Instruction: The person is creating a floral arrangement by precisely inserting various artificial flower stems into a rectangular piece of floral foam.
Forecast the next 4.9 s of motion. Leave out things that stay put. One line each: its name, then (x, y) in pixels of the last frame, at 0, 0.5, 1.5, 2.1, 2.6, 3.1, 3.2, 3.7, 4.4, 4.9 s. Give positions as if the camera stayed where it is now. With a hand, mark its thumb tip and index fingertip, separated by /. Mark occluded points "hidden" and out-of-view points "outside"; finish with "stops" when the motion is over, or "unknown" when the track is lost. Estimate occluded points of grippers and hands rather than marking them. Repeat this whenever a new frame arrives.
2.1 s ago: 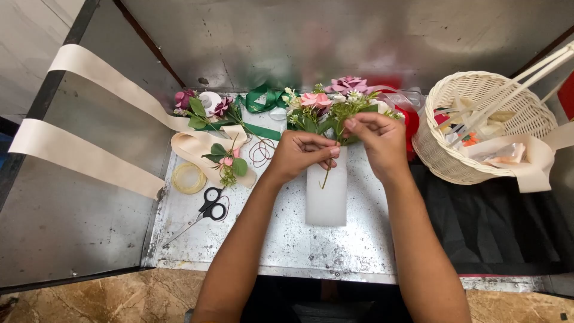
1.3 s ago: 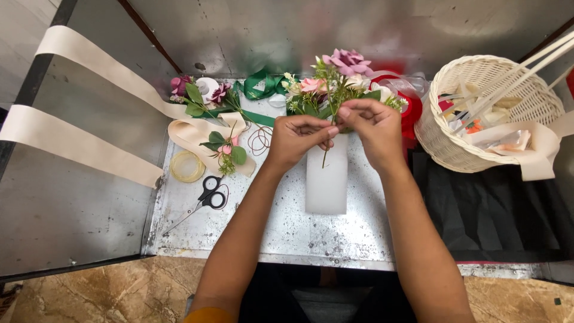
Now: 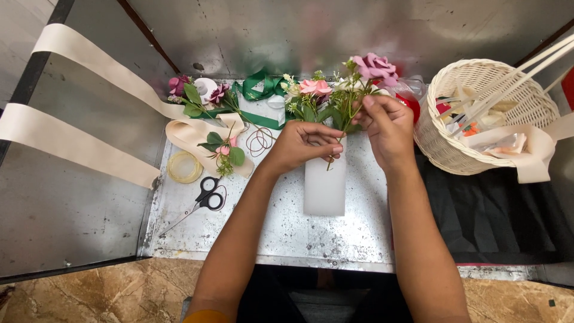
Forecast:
purple rose stem with greenery: (361, 90) (361, 94) (368, 102) (368, 107) (369, 105) (369, 105) (368, 104) (357, 91) (355, 90) (357, 95)
left hand: (340, 152)/(342, 134) (340, 155)/(342, 138) (341, 161)/(344, 148) (339, 161)/(343, 149) (340, 162)/(344, 149) (341, 162)/(346, 144) (339, 160)/(344, 146) (337, 147)/(339, 137) (338, 144)/(337, 133) (341, 149)/(341, 138)
right hand: (368, 98)/(363, 101) (375, 95)/(369, 101) (370, 101)/(376, 100) (378, 102)/(377, 99) (371, 100)/(376, 87) (370, 99)/(379, 87) (369, 100)/(379, 86) (378, 96)/(375, 94) (351, 113)/(354, 106) (380, 101)/(363, 101)

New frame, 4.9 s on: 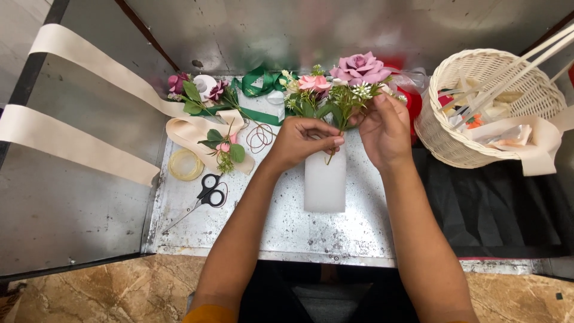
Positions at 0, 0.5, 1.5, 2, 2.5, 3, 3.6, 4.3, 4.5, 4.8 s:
right hand: (379, 94)/(361, 94) (371, 92)/(359, 88) (368, 93)/(374, 90) (361, 91)/(370, 87) (377, 89)/(381, 82) (385, 87)/(394, 75) (390, 86)/(396, 84) (360, 101)/(369, 90) (376, 94)/(369, 92) (374, 92)/(367, 92)

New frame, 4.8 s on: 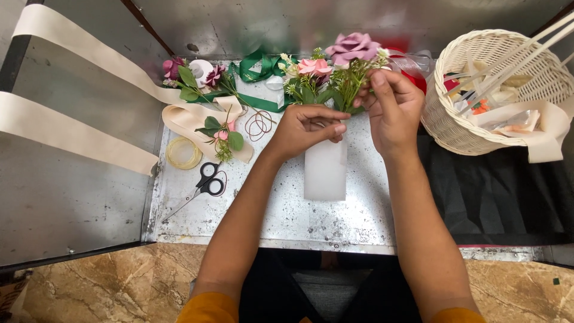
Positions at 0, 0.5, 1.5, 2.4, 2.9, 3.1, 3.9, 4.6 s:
purple rose stem with greenery: (351, 70) (343, 73) (347, 77) (351, 79) (353, 80) (350, 79) (350, 78) (355, 83)
right hand: (377, 74)/(370, 75) (368, 75)/(361, 72) (374, 86)/(357, 78) (365, 83)/(361, 85) (369, 83)/(364, 86) (354, 89)/(360, 84) (391, 75)/(382, 59) (394, 74)/(393, 53)

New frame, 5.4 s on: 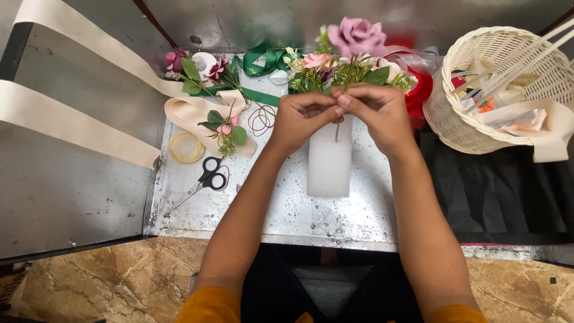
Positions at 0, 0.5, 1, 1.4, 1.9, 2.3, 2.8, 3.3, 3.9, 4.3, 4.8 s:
purple rose stem with greenery: (352, 59) (329, 73) (328, 72) (328, 71) (330, 71) (323, 76) (330, 69) (323, 77) (329, 77) stops
left hand: (346, 111)/(344, 99) (297, 78)/(290, 55) (300, 77)/(295, 66) (302, 78)/(293, 61) (286, 79)/(289, 63) (286, 73)/(293, 77) (284, 77)/(286, 65) (295, 87)/(292, 74) (293, 85)/(291, 73) (299, 73)/(300, 62) (296, 70)/(297, 63)
right hand: (339, 98)/(337, 95) (334, 118)/(329, 119) (335, 118)/(331, 117) (337, 115)/(332, 117) (340, 114)/(335, 114) (338, 118)/(335, 118) (356, 84)/(347, 81) (345, 89)/(336, 91) (354, 86)/(347, 87) (361, 80)/(354, 76) (364, 79)/(357, 72)

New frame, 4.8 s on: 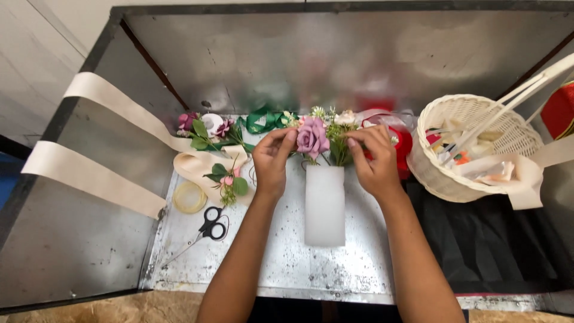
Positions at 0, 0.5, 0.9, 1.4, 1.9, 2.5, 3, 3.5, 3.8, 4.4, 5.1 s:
purple rose stem with greenery: (319, 139) (318, 138) (319, 138) (316, 137) (315, 141) (330, 146) (301, 125) (340, 149) (343, 158) (351, 172) (338, 139)
left hand: (292, 132)/(293, 126) (299, 133)/(297, 125) (297, 135)/(299, 130) (297, 133)/(298, 126) (298, 133)/(296, 125) (332, 161)/(326, 146) (309, 149)/(313, 144) (317, 148)/(321, 145) (328, 155)/(334, 150) (332, 166)/(336, 160) (323, 150)/(325, 150)
right hand: (349, 139)/(343, 134) (351, 138)/(343, 133) (354, 136)/(346, 131) (352, 137)/(344, 133) (351, 138)/(343, 133) (342, 153)/(338, 157) (347, 143)/(340, 140) (383, 138)/(367, 122) (379, 144)/(361, 131) (379, 149)/(363, 146) (383, 154)/(359, 148)

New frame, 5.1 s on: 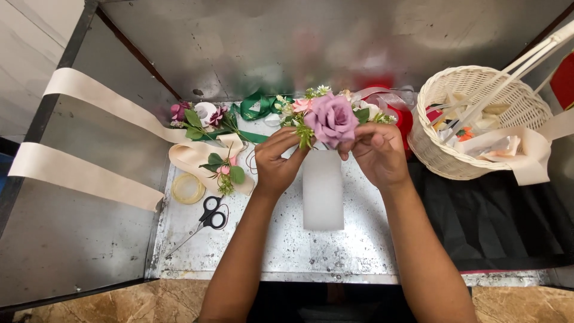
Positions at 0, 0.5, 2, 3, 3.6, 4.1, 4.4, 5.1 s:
purple rose stem with greenery: (328, 124) (343, 143) (334, 143) (334, 141) (343, 148) (345, 145) (347, 150) (348, 153)
left hand: (313, 137)/(314, 137) (319, 152)/(320, 152) (320, 152)/(316, 149) (318, 144)/(319, 144) (325, 143)/(328, 144) (325, 144)/(326, 142) (326, 145)/(329, 145) (327, 147)/(332, 147)
right hand: (376, 138)/(352, 132) (374, 138)/(359, 139) (360, 132)/(352, 132) (366, 127)/(356, 123) (363, 130)/(351, 126) (371, 121)/(356, 111) (361, 134)/(358, 129) (362, 136)/(352, 133)

